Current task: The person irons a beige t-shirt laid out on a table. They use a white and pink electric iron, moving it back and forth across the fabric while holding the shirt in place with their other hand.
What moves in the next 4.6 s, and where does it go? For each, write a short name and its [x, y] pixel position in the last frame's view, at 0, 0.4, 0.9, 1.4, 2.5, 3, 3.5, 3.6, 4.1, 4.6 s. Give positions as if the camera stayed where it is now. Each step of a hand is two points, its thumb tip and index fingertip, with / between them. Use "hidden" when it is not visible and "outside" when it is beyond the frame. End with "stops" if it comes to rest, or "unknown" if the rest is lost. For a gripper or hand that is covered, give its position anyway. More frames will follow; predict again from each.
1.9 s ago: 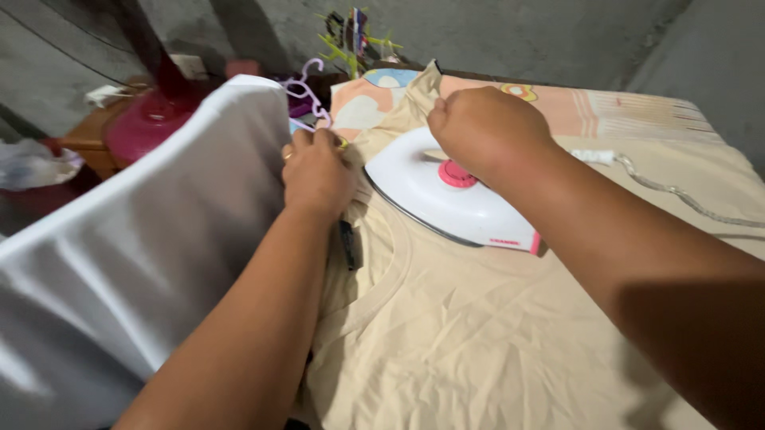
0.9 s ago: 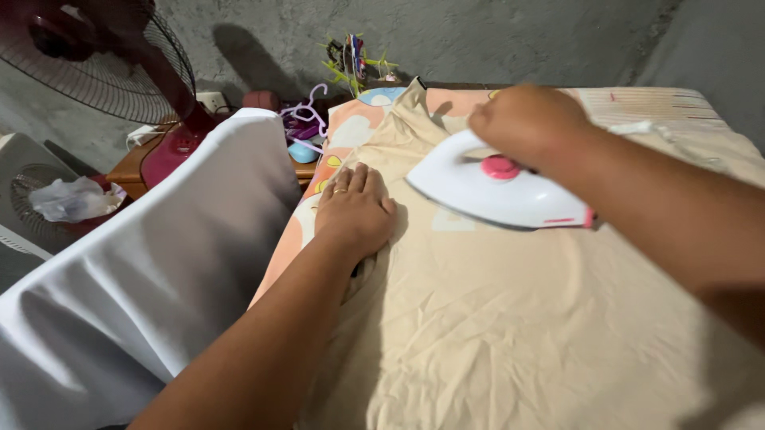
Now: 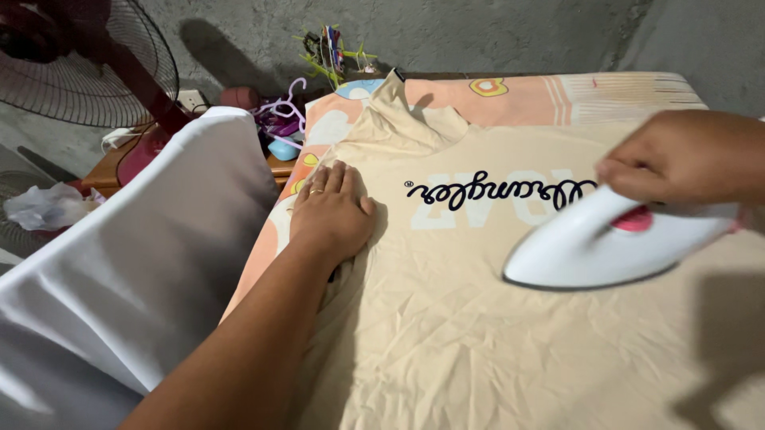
white and pink electric iron: [619, 236] [696, 209] [637, 192] [578, 159] [664, 176] [644, 209] [485, 217] [446, 213] [435, 236] [418, 231]
left hand: [365, 197]/[347, 165] [364, 198]/[347, 167] [383, 212]/[368, 173] [449, 207]/[429, 169] [462, 231]/[452, 186] [371, 235]/[355, 199] [308, 228]/[297, 199] [308, 226]/[297, 199] [308, 228]/[299, 205] [312, 227]/[280, 197]
right hand: [608, 177]/[621, 193] [685, 145]/[695, 166] [630, 122]/[649, 147] [570, 96]/[583, 118] [660, 115]/[666, 136] [637, 138]/[658, 167] [462, 142]/[484, 160] [420, 137]/[439, 151] [407, 151]/[434, 183] [383, 197]/[379, 163]

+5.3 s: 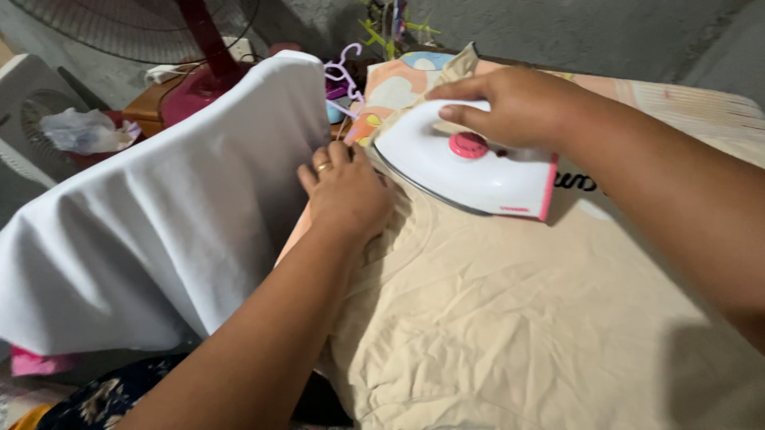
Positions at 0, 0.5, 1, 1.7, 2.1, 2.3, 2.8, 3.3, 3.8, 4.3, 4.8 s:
white and pink electric iron: [467, 162] [496, 162] [545, 170] [709, 259] [729, 228] outside outside outside [619, 145] outside outside
left hand: [383, 178]/[352, 146] [390, 186]/[378, 150] [389, 180]/[385, 157] [500, 204]/[484, 158] [507, 211]/[488, 163] [505, 209]/[487, 163] [508, 210]/[490, 163] [507, 208]/[488, 162] [510, 207]/[499, 164] stops
right hand: [448, 119]/[437, 105] [479, 120]/[474, 97] [524, 122]/[518, 98] [695, 215]/[672, 184] [722, 179]/[715, 155] [763, 156]/[761, 136] outside outside [607, 110]/[594, 89] [759, 104]/[759, 86] outside/[754, 117]

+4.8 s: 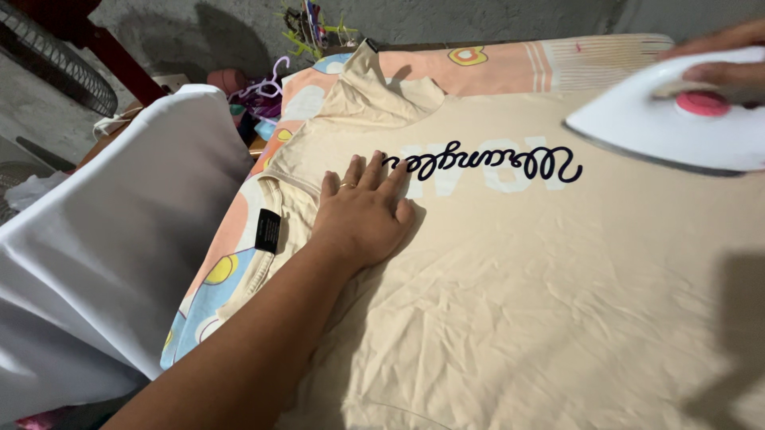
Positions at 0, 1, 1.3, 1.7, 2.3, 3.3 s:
white and pink electric iron: [693, 119] [658, 172] [488, 160] [555, 202] [367, 156] [356, 176]
left hand: [404, 205]/[399, 162] [406, 209]/[383, 162] [407, 206]/[376, 163] [383, 232]/[357, 185] [361, 226]/[311, 166] [301, 197]/[251, 161]
right hand: [675, 72]/[662, 59] [642, 132]/[623, 111] [459, 120]/[455, 98] [522, 160]/[509, 134] [326, 119]/[329, 99] [311, 136]/[311, 112]

